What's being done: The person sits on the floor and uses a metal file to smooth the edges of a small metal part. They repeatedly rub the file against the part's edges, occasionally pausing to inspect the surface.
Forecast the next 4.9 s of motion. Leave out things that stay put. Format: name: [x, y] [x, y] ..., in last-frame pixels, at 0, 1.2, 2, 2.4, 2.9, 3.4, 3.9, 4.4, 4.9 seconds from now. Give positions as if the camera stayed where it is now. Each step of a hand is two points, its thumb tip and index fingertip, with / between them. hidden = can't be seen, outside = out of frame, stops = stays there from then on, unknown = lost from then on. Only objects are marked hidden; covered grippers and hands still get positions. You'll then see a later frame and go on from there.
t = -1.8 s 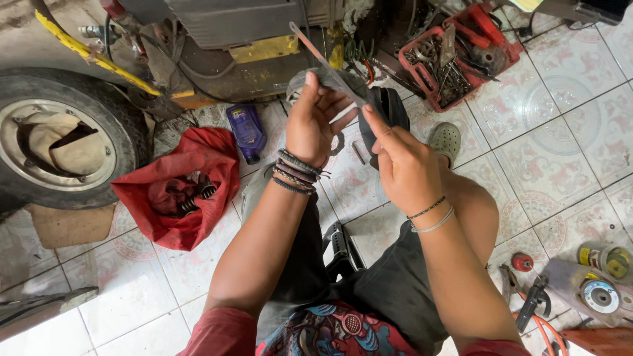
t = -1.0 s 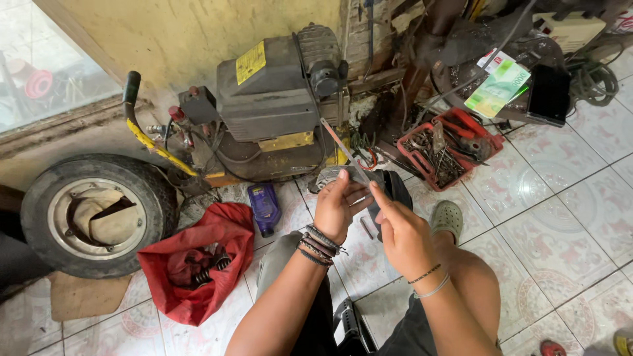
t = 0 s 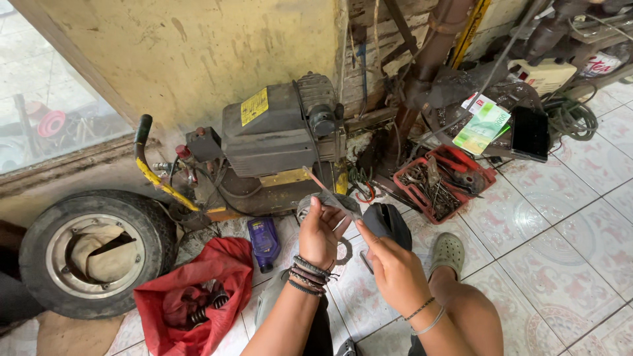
left hand: [314, 199]/[328, 213] [321, 202]/[335, 218] [330, 205]/[341, 220] [328, 203]/[336, 221] [323, 202]/[340, 210] [317, 202]/[327, 214] [308, 199]/[321, 211] [307, 198]/[321, 208] [311, 202]/[322, 215]

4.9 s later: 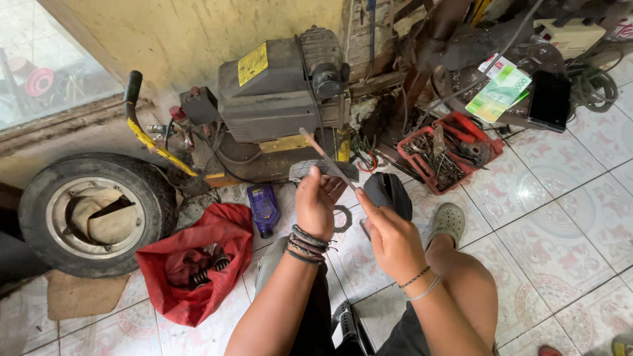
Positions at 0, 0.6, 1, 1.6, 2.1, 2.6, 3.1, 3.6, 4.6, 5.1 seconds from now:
thin hacksaw blade with orange tip: [329, 160] [328, 159] [334, 150] [337, 150] [330, 162] [330, 165] [334, 157] stops
curved grey metal brake shoe: [323, 168] [322, 168] [334, 174] [333, 173] [324, 168] [319, 167] [329, 171] stops
left hand: [314, 169]/[325, 182] [313, 168]/[325, 181] [334, 175]/[340, 189] [336, 175]/[340, 190] [315, 166]/[326, 179] [308, 165]/[318, 179] [325, 169]/[336, 182] [337, 178]/[344, 190] [326, 170]/[337, 182] [331, 171]/[338, 185]

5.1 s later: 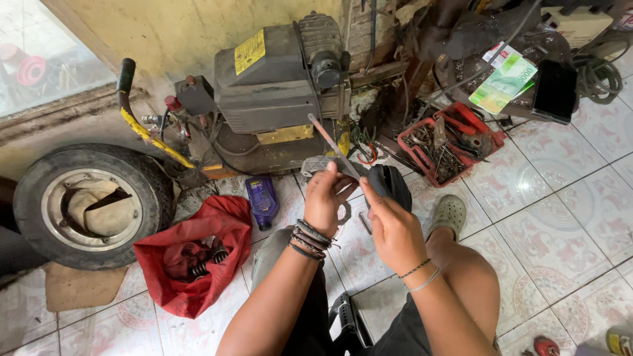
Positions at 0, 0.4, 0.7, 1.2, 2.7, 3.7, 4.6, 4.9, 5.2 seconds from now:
curved grey metal brake shoe: [331, 165] [330, 163] [335, 166] [337, 168] [336, 165] [320, 157] [334, 165] [326, 161] [333, 164]
left hand: [330, 163]/[337, 177] [323, 159]/[333, 173] [341, 163]/[347, 177] [338, 164]/[345, 179] [341, 166]/[346, 178] [308, 155]/[322, 167] [336, 163]/[343, 176] [318, 157]/[335, 169] [332, 162]/[341, 175]

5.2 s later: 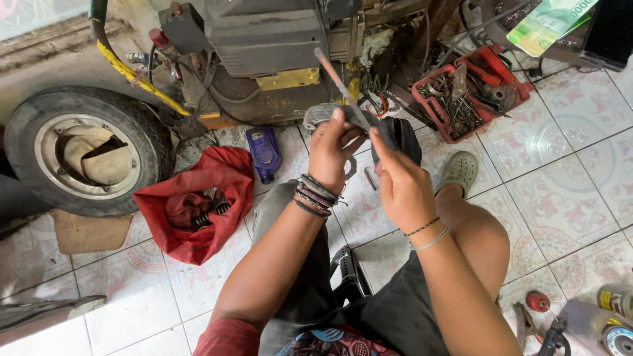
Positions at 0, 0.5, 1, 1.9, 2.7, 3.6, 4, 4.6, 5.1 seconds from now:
thin hacksaw blade with orange tip: [344, 90] [335, 101] [342, 92] [337, 99] [346, 93] [354, 80] [341, 99] [345, 94] [355, 90]
curved grey metal brake shoe: [339, 114] [326, 108] [335, 112] [329, 110] [336, 115] [346, 120] [328, 110] [336, 113] [347, 118]
left hand: [339, 112]/[348, 127] [313, 104]/[334, 116] [333, 109]/[343, 126] [318, 105]/[334, 120] [340, 110]/[345, 127] [362, 123]/[362, 138] [325, 103]/[336, 122] [337, 108]/[348, 126] [363, 119]/[363, 135]

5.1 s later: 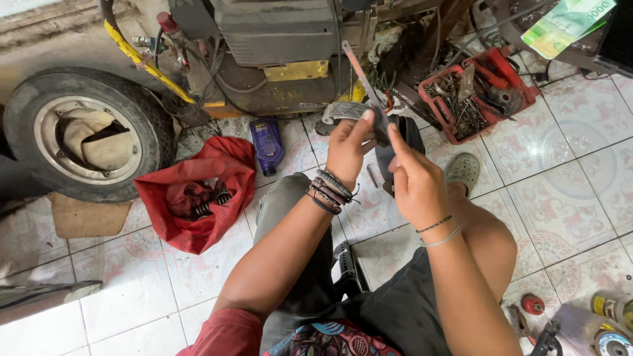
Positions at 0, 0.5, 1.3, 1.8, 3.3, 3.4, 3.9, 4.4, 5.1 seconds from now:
thin hacksaw blade with orange tip: [366, 83] [349, 95] [353, 92] [348, 94] [348, 94] [351, 95] [346, 97] [348, 98] [354, 91]
curved grey metal brake shoe: [354, 113] [334, 103] [342, 106] [335, 103] [336, 103] [337, 103] [332, 101] [333, 103] [341, 105]
left hand: [371, 114]/[369, 130] [330, 97]/[338, 115] [341, 100]/[350, 116] [328, 94]/[341, 112] [328, 96]/[341, 113] [332, 96]/[342, 113] [326, 94]/[335, 110] [325, 96]/[340, 110] [340, 98]/[347, 116]
right hand: [404, 162]/[391, 128] [395, 167]/[377, 136] [399, 166]/[379, 134] [395, 167]/[375, 136] [396, 165]/[378, 135] [397, 164]/[381, 133] [397, 166]/[377, 136] [396, 166]/[377, 135] [398, 162]/[381, 131]

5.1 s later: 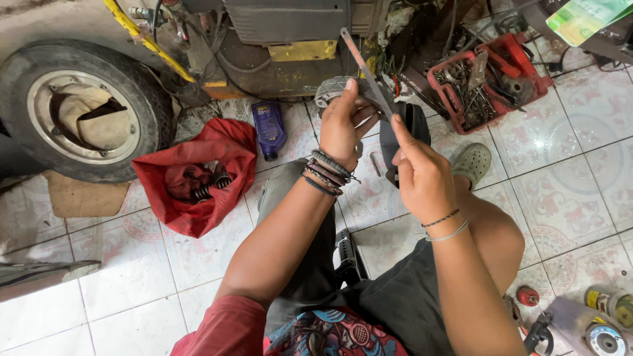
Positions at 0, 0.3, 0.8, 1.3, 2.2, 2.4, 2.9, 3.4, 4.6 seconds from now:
thin hacksaw blade with orange tip: [368, 74] [367, 78] [377, 70] [370, 71] [367, 73] [380, 60] [374, 71] [374, 67] [373, 63]
curved grey metal brake shoe: [352, 89] [350, 87] [359, 95] [355, 89] [351, 86] [364, 96] stops
left hand: [352, 81]/[358, 101] [347, 80]/[355, 100] [373, 91]/[374, 112] [354, 80]/[363, 103] [347, 81]/[356, 102] [375, 99]/[376, 118] [360, 90]/[365, 107] stops

